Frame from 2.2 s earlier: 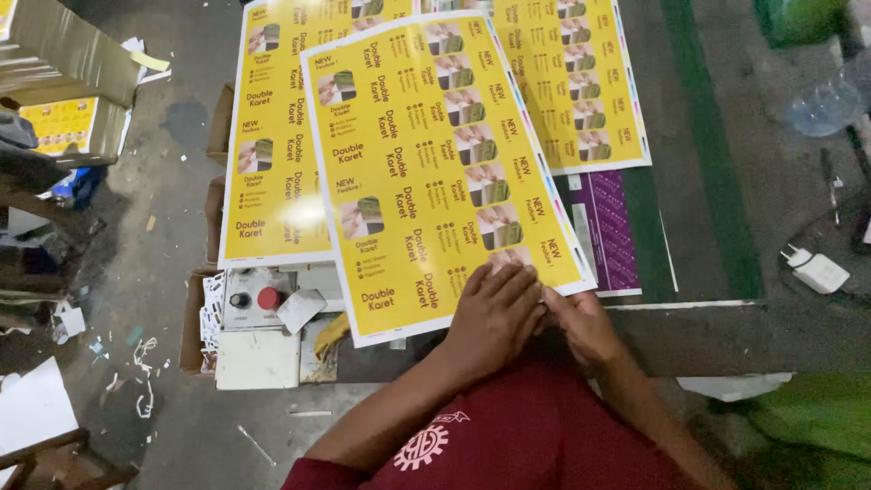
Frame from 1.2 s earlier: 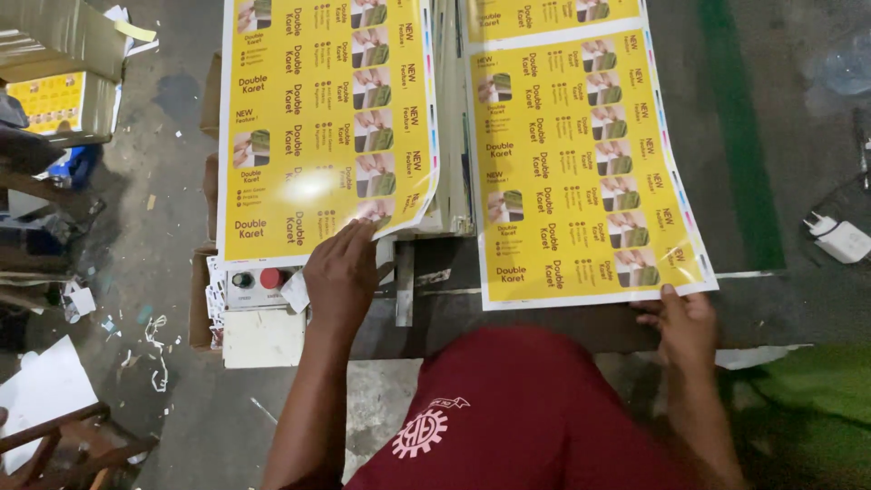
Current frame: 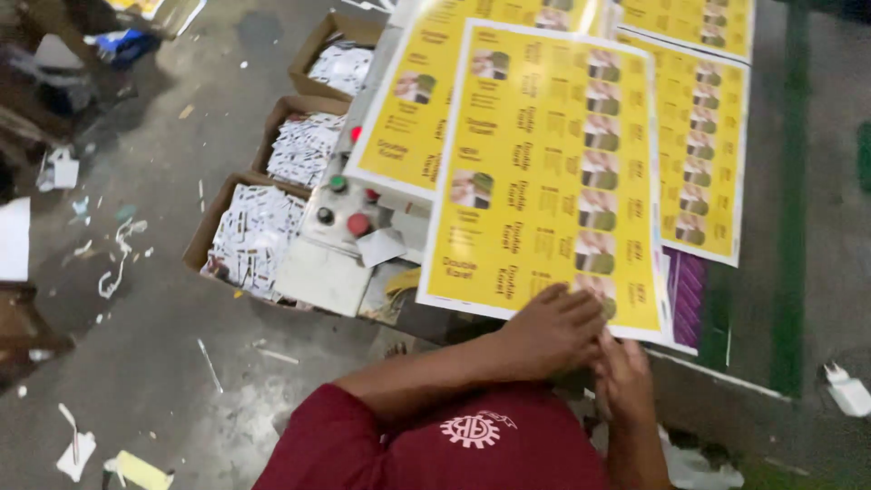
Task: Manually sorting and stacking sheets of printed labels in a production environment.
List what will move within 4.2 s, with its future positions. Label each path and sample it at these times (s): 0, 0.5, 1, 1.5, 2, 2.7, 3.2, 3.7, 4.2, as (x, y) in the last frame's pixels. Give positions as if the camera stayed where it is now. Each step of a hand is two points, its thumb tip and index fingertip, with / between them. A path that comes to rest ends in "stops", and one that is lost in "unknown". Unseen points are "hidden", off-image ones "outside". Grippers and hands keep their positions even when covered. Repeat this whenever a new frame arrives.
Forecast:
yellow label sheet: (551, 177) (628, 253) (677, 302) (754, 232) (818, 110) stops
yellow label sheet: (415, 95) (415, 95) (479, 106) (596, 104) (658, 85) (696, 240) (675, 244) (687, 273) (684, 217)
left hand: (595, 358)/(603, 323) (539, 245)/(541, 230) (532, 245)/(536, 222) (529, 213)/(535, 204) (554, 206)/(560, 197) (618, 347)/(627, 329) (382, 209)/(378, 193) (350, 225)/(338, 228) (335, 209)/(305, 204)

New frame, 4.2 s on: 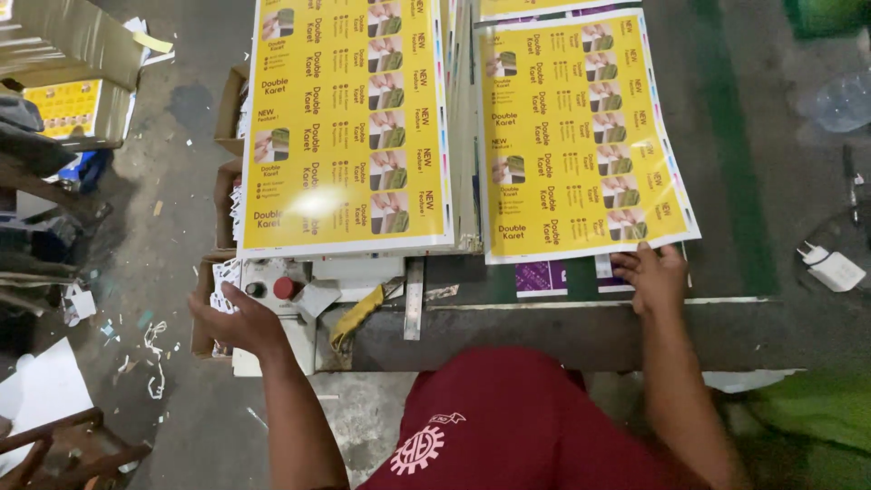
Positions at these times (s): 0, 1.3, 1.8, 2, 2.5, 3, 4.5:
yellow label sheet: (578, 136) (624, 72) (624, 72) hidden hidden hidden hidden
yellow label sheet: (347, 122) (504, 172) (650, 178) (629, 166) (585, 100) outside outside
yellow label sheet: hidden (427, 128) (427, 128) (414, 124) (375, 65) (402, 54) (584, 130)
yellow label sheet: hidden hidden hidden hidden hidden (263, 124) (350, 124)
left hand: (226, 284)/(194, 293) (556, 311)/(550, 284) (444, 254)/(404, 208) (422, 250)/(412, 218) (410, 244)/(413, 219) (450, 252)/(454, 240) (406, 239)/(404, 228)
right hand: (646, 244)/(650, 236) (574, 285)/(570, 265) (685, 317)/(686, 298) (667, 301)/(671, 290) (630, 217)/(633, 203) (582, 234)/(577, 219) (658, 224)/(660, 215)

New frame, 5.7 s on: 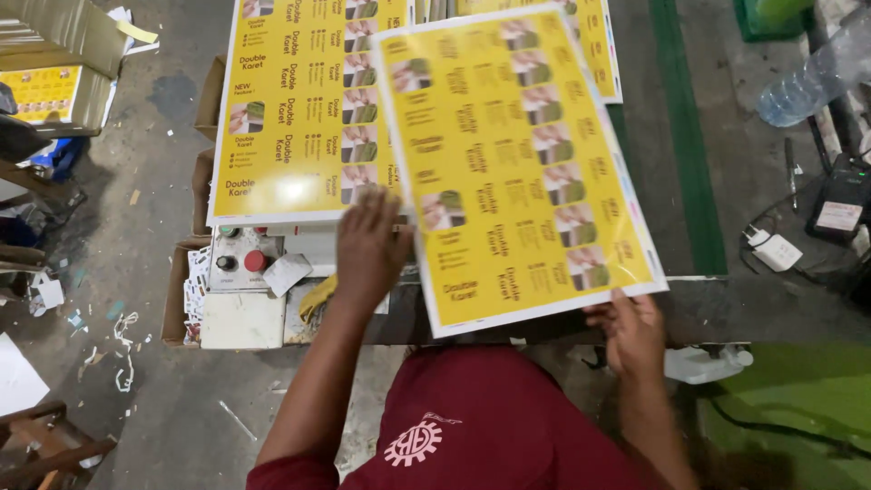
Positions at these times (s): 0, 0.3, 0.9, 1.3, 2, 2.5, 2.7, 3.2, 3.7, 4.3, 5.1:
yellow label sheet: (514, 170) (582, 185) (574, 145) (469, 3) (469, 3) (469, 3) (469, 3) (469, 3) hidden hidden hidden
yellow label sheet: (306, 109) (306, 109) (332, 122) (352, 134) (462, 176) (565, 176) (559, 183) (532, 129) outside stops
yellow label sheet: hidden hidden hidden (208, 136) (208, 136) (208, 136) (231, 64) (254, 77) (316, 99) (528, 146) (544, 175)
yellow label sheet: hidden hidden hidden hidden hidden hidden hidden hidden (228, 102) (228, 102) (314, 112)
left hand: (408, 228)/(397, 198) (408, 231)/(373, 196) (384, 224)/(383, 206) (417, 246)/(419, 236) (394, 219)/(389, 200) (363, 228)/(354, 199) (331, 197)/(331, 189) (350, 209)/(352, 200) (457, 242)/(458, 229) (388, 212)/(367, 180) (360, 202)/(357, 190)
right hand: (618, 293)/(615, 286) (658, 312)/(656, 304) (612, 239)/(610, 231) (581, 266)/(580, 250) (602, 271)/(601, 264) (665, 301)/(667, 293) (660, 306)/(661, 299) (622, 236)/(622, 231) (531, 269)/(532, 244) (626, 275)/(626, 269) (621, 296)/(619, 293)

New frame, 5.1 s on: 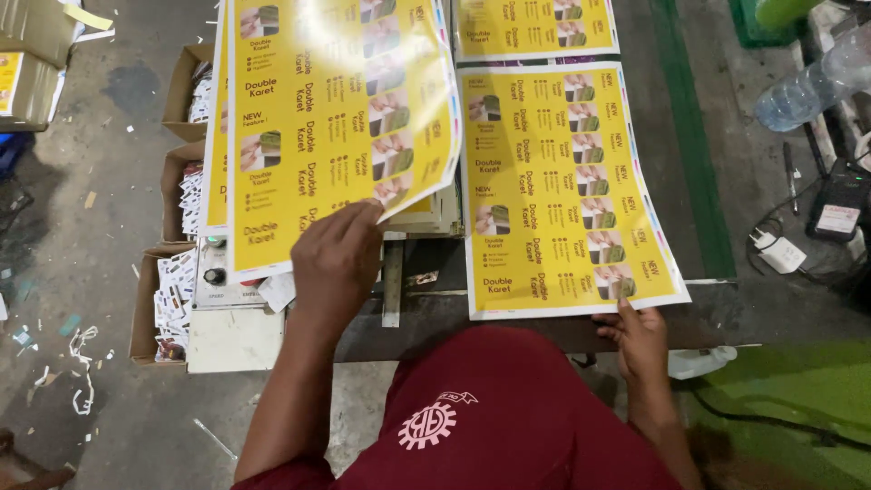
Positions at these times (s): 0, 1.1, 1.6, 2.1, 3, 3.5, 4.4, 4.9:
yellow label sheet: (561, 188) (531, 32) (531, 32) (531, 32) hidden hidden hidden hidden
yellow label sheet: (340, 129) (493, 152) (576, 192) (570, 198) (531, 101) stops
yellow label sheet: hidden (298, 117) (298, 117) (336, 129) (372, 149) (500, 161) (570, 199) (559, 159)
yellow label sheet: hidden hidden hidden hidden (215, 140) (215, 140) (311, 144) (316, 147)
left hand: (380, 222)/(378, 209) (519, 294)/(514, 259) (403, 251)/(354, 196) (371, 233)/(375, 216) (456, 269)/(463, 249) (457, 259)/(453, 229) (375, 221)/(377, 208) (395, 240)/(395, 230)
right hand: (625, 303)/(622, 299) (578, 268)/(575, 261) (641, 301)/(640, 295) (634, 309)/(633, 308) (569, 279)/(567, 256) (610, 273)/(609, 264) (639, 306)/(637, 305) (621, 258)/(618, 254)

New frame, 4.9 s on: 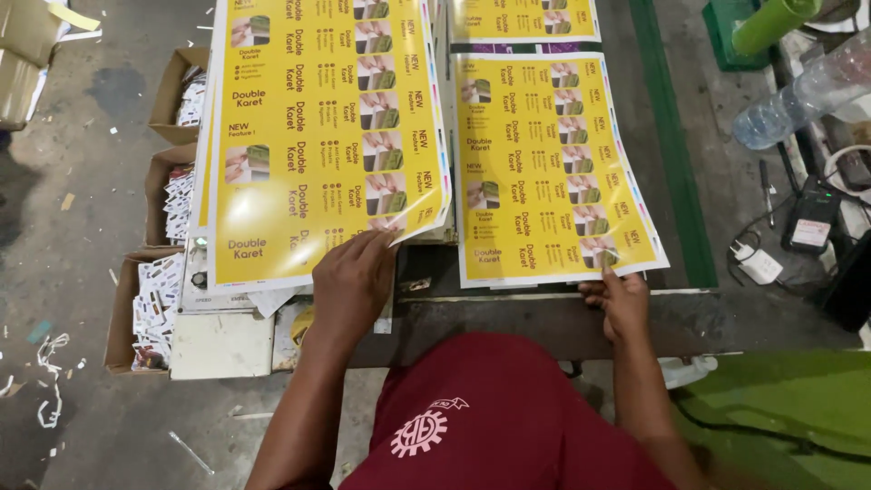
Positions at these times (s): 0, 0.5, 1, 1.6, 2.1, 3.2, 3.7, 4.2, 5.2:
yellow label sheet: (551, 170) (535, 130) (530, 60) (531, 7) (531, 7) (531, 7) (531, 7) hidden hidden
yellow label sheet: (329, 143) (315, 121) (313, 103) (431, 166) (561, 191) outside stops
yellow label sheet: hidden hidden (257, 123) (257, 123) (257, 123) (309, 209) (416, 268) (567, 212) (516, 126)
yellow label sheet: hidden hidden hidden hidden hidden (184, 171) (184, 171) (184, 171) (352, 193)
left hand: (392, 245)/(392, 235) (392, 241)/(392, 231) (387, 241)/(387, 232) (520, 304)/(516, 271) (411, 257)/(372, 202) (435, 259)/(434, 254) (481, 309)/(481, 285) (382, 249)/(373, 211) (468, 289)/(473, 274)
right hand: (610, 269)/(607, 264) (593, 230)/(592, 223) (583, 145)/(589, 141) (536, 264)/(539, 245) (631, 292)/(631, 287) (560, 262)/(558, 244) (556, 285)/(556, 266) (655, 293)/(653, 283) (553, 285)/(549, 263)

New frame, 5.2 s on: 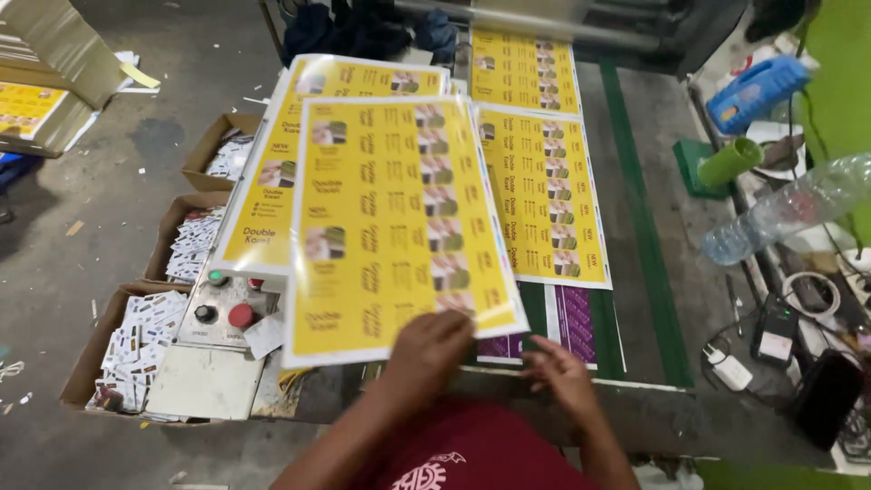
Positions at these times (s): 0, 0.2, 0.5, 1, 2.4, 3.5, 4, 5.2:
yellow label sheet: (397, 225) (421, 241) (484, 261) (560, 281) (582, 164) (582, 164) (582, 164) hidden
yellow label sheet: (275, 163) (275, 163) (275, 163) (353, 175) (463, 273) (570, 288) (551, 238) (533, 144)
yellow label sheet: hidden hidden hidden hidden (311, 157) (406, 202) (422, 232) (560, 305)
left hand: (463, 340)/(469, 327) (507, 367)/(509, 339) (439, 310)/(436, 287) (376, 289)/(375, 266) (494, 382)/(488, 347) (412, 303)/(413, 294) (428, 341)/(435, 329) (395, 293)/(383, 250)
right hand: (538, 357)/(536, 338) (524, 355)/(508, 346) (586, 359)/(580, 351) (630, 404)/(628, 394) (535, 369)/(525, 356) (593, 395)/(590, 390) (581, 339)/(583, 329) (615, 428)/(613, 420)

